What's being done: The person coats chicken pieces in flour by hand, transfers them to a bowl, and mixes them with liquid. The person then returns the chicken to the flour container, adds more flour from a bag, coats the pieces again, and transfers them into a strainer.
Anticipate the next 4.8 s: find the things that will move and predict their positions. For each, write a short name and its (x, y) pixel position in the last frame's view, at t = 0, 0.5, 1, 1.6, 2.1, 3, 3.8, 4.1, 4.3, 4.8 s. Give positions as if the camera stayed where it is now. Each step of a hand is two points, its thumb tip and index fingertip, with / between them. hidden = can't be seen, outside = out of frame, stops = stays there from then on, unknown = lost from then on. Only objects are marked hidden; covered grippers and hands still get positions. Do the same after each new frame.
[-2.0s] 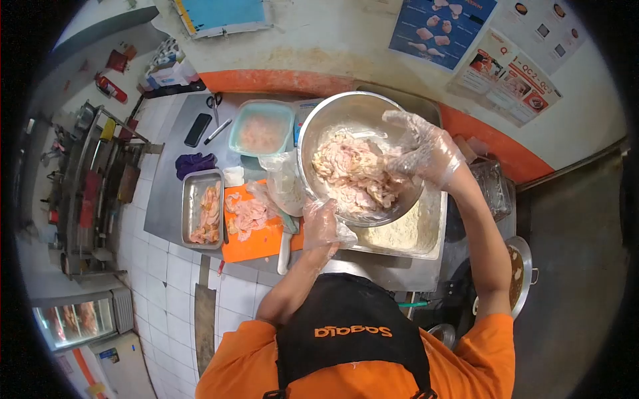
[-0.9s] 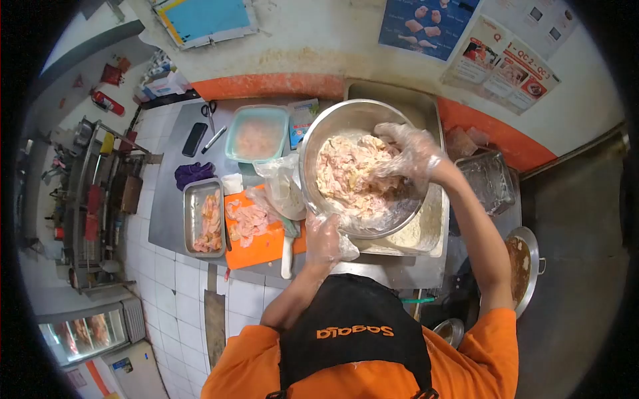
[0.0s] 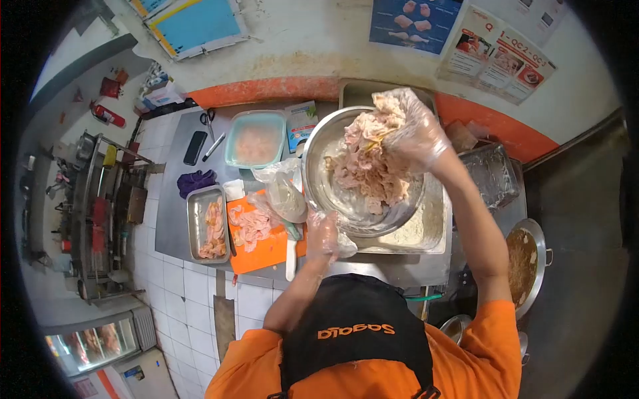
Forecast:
steel mixing bowl: (363, 172) (354, 166) (368, 165) (390, 147) (428, 159) (393, 128) (192, 104) (229, 124) (246, 129) (291, 116)
batch of coated chicken pieces: (371, 155) (352, 164) (361, 189) (374, 159) (366, 186) (374, 203) stops
left hand: (330, 216)/(327, 208) (325, 214)/(324, 206) (334, 212)/(331, 200) (347, 198)/(351, 193) (367, 190)/(400, 166) (333, 177)/(317, 129) (169, 156)/(164, 147) (209, 150)/(208, 146) (222, 152)/(223, 146) (262, 186)/(259, 169)
right hand: (373, 132)/(380, 98) (398, 160)/(381, 112) (349, 186)/(340, 168) (414, 145)/(417, 135) (415, 199)/(415, 179) (437, 188)/(428, 168) (438, 169)/(445, 129) (404, 193)/(416, 177) (428, 190)/(433, 163) (386, 206)/(390, 199)

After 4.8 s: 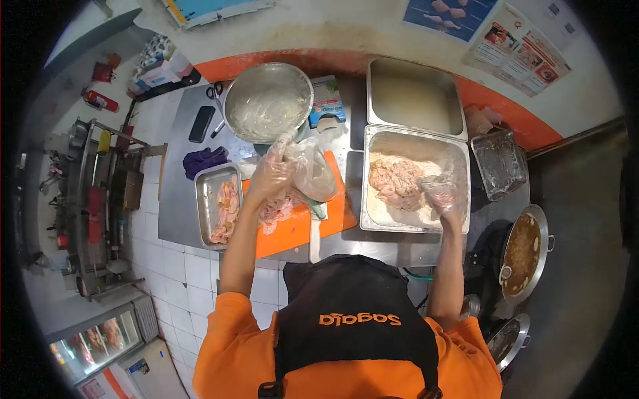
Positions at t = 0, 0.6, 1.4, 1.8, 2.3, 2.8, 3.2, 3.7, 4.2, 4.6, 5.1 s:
clear plastic flour bag: (310, 170) (336, 146) (356, 170) (364, 176) (400, 174) (393, 173) (403, 163) (386, 149) (232, 143) (106, 206) (165, 201)
left hand: (292, 162)/(289, 143) (394, 138)/(395, 118) (423, 123)/(417, 123) (416, 124)/(415, 127) (480, 135)/(466, 105) (482, 176)/(481, 127) (478, 161)/(481, 117) (439, 151)/(441, 107) (188, 242)/(184, 228) (105, 255)/(104, 250) (141, 209)/(143, 207)
right hand: (422, 185)/(424, 178) (375, 211)/(390, 156) (456, 236)/(433, 234) (477, 234)/(466, 235) (476, 206)/(460, 201) (459, 214)/(449, 217) (457, 228)/(420, 225) (496, 211)/(471, 190) (482, 186)/(470, 175) (354, 166)/(359, 149) (262, 157)/(286, 141)

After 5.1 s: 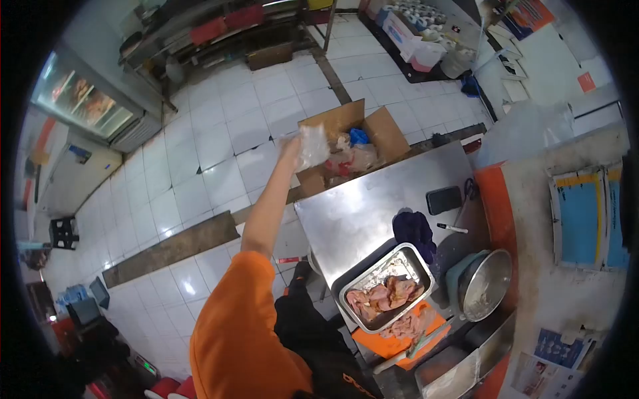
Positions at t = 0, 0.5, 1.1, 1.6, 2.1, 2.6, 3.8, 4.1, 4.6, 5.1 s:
batch of coated chicken pieces: hidden hidden hidden hidden (454, 382) (451, 382) outside (450, 378) (455, 382) (449, 373)
clear plastic flour bag: (312, 146) (294, 163) (333, 147) hidden hidden hidden hidden hidden hidden hidden
left hand: (303, 135)/(305, 135) (269, 165)/(269, 168) (332, 143)/(328, 137) (414, 314)/(416, 281) outside/(464, 394) (463, 378)/(460, 371) outside/(482, 394) (459, 369)/(453, 365) (468, 365)/(458, 358) (468, 355)/(458, 347)
right hand: (481, 369)/(483, 358) (478, 361)/(482, 352) (481, 365)/(488, 361) (461, 388)/(473, 380) (458, 382)/(463, 378) (447, 382)/(457, 372) outside (453, 378)/(461, 372) (452, 393)/(456, 381) (454, 375)/(455, 369)

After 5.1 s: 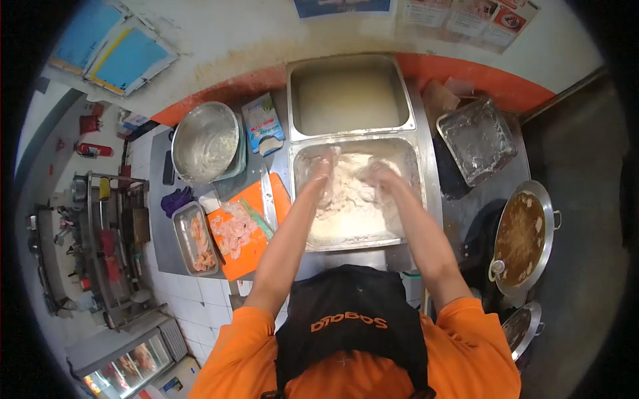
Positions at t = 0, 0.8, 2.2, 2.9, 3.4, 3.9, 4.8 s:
left hand: (328, 151)/(325, 159) (333, 189)/(320, 184) (314, 168)/(324, 171) (326, 181)/(316, 179) (320, 177)/(320, 174) (330, 164)/(335, 172) (347, 182)/(338, 195)
right hand: (358, 177)/(364, 168) (378, 191)/(378, 170) (374, 193)/(377, 168) (371, 190)/(368, 170) (377, 185)/(376, 175) (350, 196)/(356, 169) (361, 188)/(364, 164)

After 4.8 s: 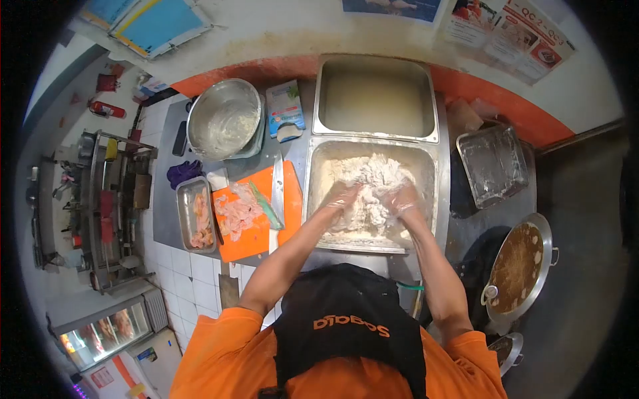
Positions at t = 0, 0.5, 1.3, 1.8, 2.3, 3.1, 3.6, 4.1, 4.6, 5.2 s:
batch of coated chicken pieces: (371, 188) (373, 178) (374, 200) (372, 197) (357, 204) stops
clear plastic flour bag: (484, 109) (484, 109) (484, 109) (484, 109) (484, 110) (532, 85) (354, 151) (344, 146) (349, 145) (367, 150)
left hand: (362, 183)/(350, 194) (332, 184)/(328, 180) (362, 184)/(355, 164) (345, 204)/(335, 194) (334, 209)/(331, 200) (385, 201)/(373, 164) (280, 190)/(277, 166) (251, 179)/(259, 165) (261, 158)/(265, 142) (346, 171)/(339, 135)
right hand: (376, 192)/(383, 168) (405, 190)/(410, 162) (409, 196)/(411, 188) (413, 192)/(408, 155) (486, 109)/(484, 103) (562, 76)/(562, 66) (428, 152)/(425, 148) (422, 164)/(419, 159) (423, 168)/(424, 163) (418, 172)/(415, 166)

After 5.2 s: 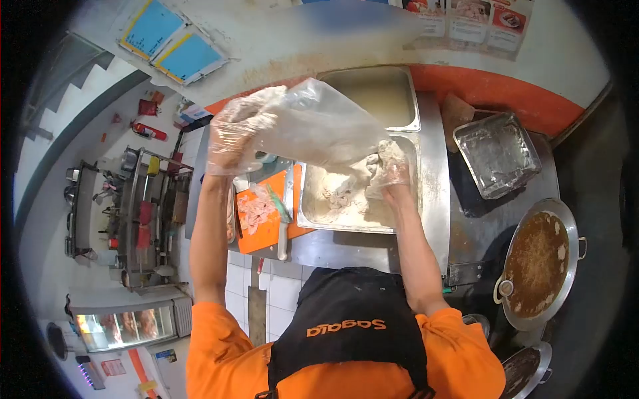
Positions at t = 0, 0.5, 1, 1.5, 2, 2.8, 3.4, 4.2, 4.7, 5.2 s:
batch of coated chicken pieces: (345, 196) (345, 196) (345, 196) (345, 196) hidden hidden hidden (356, 189) (358, 180) (356, 173)
clear plastic flour bag: (321, 126) (324, 123) (330, 129) (269, 145) (145, 187) (191, 212) hidden hidden hidden hidden
left hand: (273, 121)/(272, 104) (264, 117)/(262, 99) (266, 127)/(266, 116) (219, 175)/(225, 173) (150, 218)/(151, 215) (185, 224)/(188, 224) (165, 227)/(162, 220) (349, 167)/(355, 169) (329, 158)/(340, 161) (343, 169)/(345, 169)
right hand: (383, 147)/(381, 142) (386, 143)/(385, 138) (402, 148)/(400, 141) (367, 186)/(361, 171) (372, 166)/(380, 152) (215, 210)/(216, 200) (238, 202)/(239, 191) (350, 174)/(360, 174) (382, 172)/(381, 169) (369, 180)/(376, 165)

